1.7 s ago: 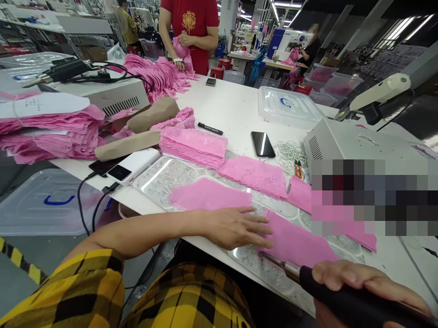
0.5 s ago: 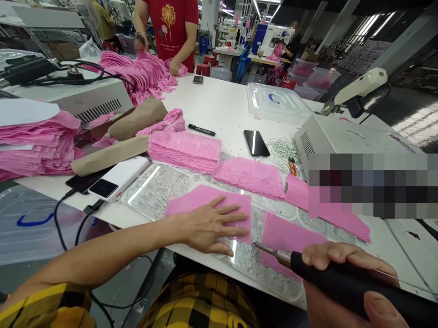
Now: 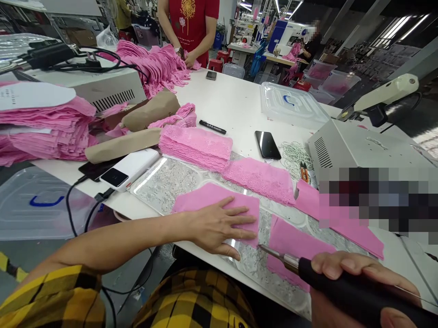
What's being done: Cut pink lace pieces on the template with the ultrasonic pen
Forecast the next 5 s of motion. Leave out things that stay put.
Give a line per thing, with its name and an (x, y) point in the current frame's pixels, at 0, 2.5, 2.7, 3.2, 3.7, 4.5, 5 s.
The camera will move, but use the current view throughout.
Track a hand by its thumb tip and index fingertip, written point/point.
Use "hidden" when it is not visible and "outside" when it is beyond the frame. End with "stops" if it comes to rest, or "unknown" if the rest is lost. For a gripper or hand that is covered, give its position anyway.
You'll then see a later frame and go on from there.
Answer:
black ultrasonic cutting pen with metal tip: (366, 293) (222, 220) (210, 213) (200, 209) (244, 209) (269, 181) (264, 179)
left hand: (238, 259)/(256, 238) (162, 209)/(185, 211) (162, 209)/(185, 210) (163, 207)/(184, 212) (162, 206)/(182, 207) (190, 212)/(200, 203) (189, 212)/(199, 203)
right hand: (392, 311)/(368, 280) (226, 219)/(225, 203) (209, 214)/(211, 198) (200, 213)/(199, 201) (244, 207)/(243, 192) (247, 170)/(250, 164) (242, 170)/(245, 168)

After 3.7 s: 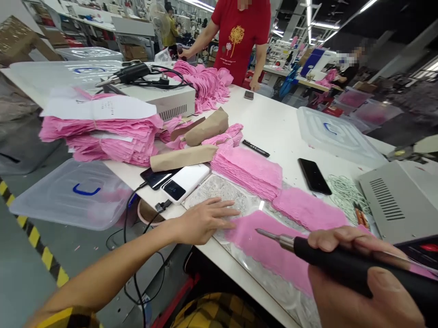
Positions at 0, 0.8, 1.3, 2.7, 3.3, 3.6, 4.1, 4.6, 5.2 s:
black ultrasonic cutting pen with metal tip: (366, 271) (377, 235) (369, 232) (323, 233) (326, 240) (324, 238) outside outside outside
left hand: (215, 224)/(235, 230) (245, 238)/(253, 228) (244, 238)/(252, 229) (216, 243)/(231, 240) (211, 246)/(230, 245) (211, 245)/(231, 245) (209, 233)/(233, 235) (259, 246)/(274, 247) (323, 290)/(322, 258)
right hand: (366, 268)/(358, 247) (339, 213)/(337, 206) (331, 212)/(331, 209) (290, 219)/(291, 215) (298, 226)/(295, 217) (291, 226)/(289, 221) outside outside outside

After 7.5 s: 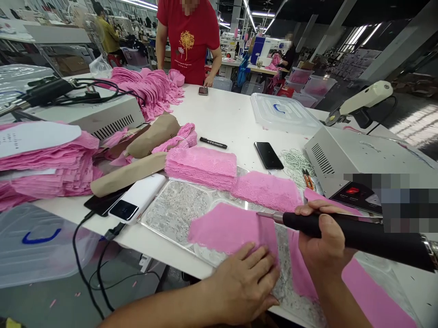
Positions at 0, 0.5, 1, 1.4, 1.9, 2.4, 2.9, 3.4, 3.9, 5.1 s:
black ultrasonic cutting pen with metal tip: (352, 233) (324, 222) (310, 216) (278, 213) (269, 209) (262, 215) (250, 227) (289, 224) (428, 279) (435, 281)
left hand: (284, 305)/(281, 269) (282, 305)/(281, 271) (274, 303)/(270, 274) (201, 259)/(205, 241) (199, 258)/(201, 240) (192, 261)/(195, 243) (189, 271)/(194, 251) (181, 260)/(190, 247) (281, 293)/(280, 270) (290, 300)/(288, 275)
right hand: (319, 216)/(323, 214) (293, 205)/(297, 200) (288, 205)/(291, 200) (254, 202)/(259, 196) (249, 203)/(255, 200) (243, 207)/(247, 204) (232, 218)/(235, 210) (265, 215)/(261, 204) (392, 263)/(380, 245) (381, 256)/(373, 244)

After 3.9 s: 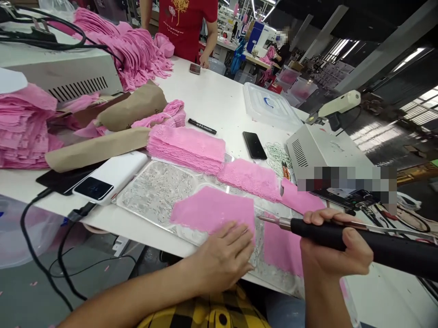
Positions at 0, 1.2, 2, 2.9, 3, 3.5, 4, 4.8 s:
black ultrasonic cutting pen with metal tip: (366, 245) (371, 246) (369, 254) (405, 260) (407, 264) (419, 271) (416, 271) (421, 270)
left hand: (255, 265)/(256, 246) (261, 270)/(262, 251) (260, 272)/(262, 251) (270, 219)/(276, 217) (272, 217)/(279, 211) (265, 211)/(274, 205) (267, 208)/(274, 202) (275, 253)/(277, 245)
right hand: (344, 235)/(337, 223) (337, 230)/(333, 221) (341, 240)/(336, 232) (379, 245)/(377, 234) (381, 247)/(380, 236) (385, 250)/(383, 239) (381, 251)/(383, 239) (396, 253)/(396, 243)

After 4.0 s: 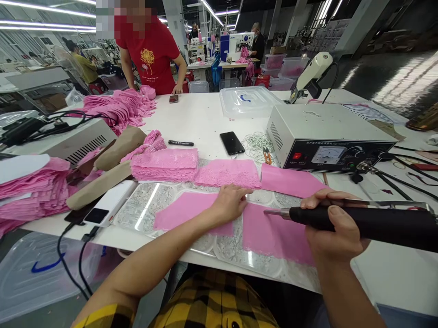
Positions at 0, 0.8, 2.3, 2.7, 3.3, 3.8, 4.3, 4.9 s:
black ultrasonic cutting pen with metal tip: (363, 223) (371, 221) hidden hidden (316, 196) (307, 193) (303, 192) (308, 199)
left hand: (244, 199)/(252, 191) (250, 240)/(252, 232) (241, 265)/(246, 253) (235, 254)/(246, 245) (247, 279)/(250, 253) stops
right hand: (329, 211)/(330, 199) (344, 210)/(345, 199) unknown

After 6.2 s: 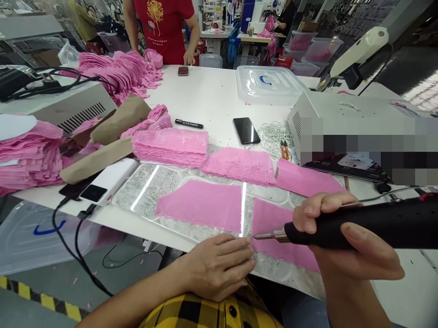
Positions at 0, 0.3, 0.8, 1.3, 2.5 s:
black ultrasonic cutting pen with metal tip: (363, 226) (360, 227) (353, 226) (430, 233) (426, 229)
left hand: (248, 282)/(256, 264) (246, 281)/(254, 267) (245, 280)/(255, 266) (248, 273)/(259, 260) (256, 265)/(265, 240)
right hand: (351, 226)/(326, 210) (337, 230)/(315, 215) (329, 230)/(310, 217) (399, 225)/(374, 210) (376, 210)/(374, 204)

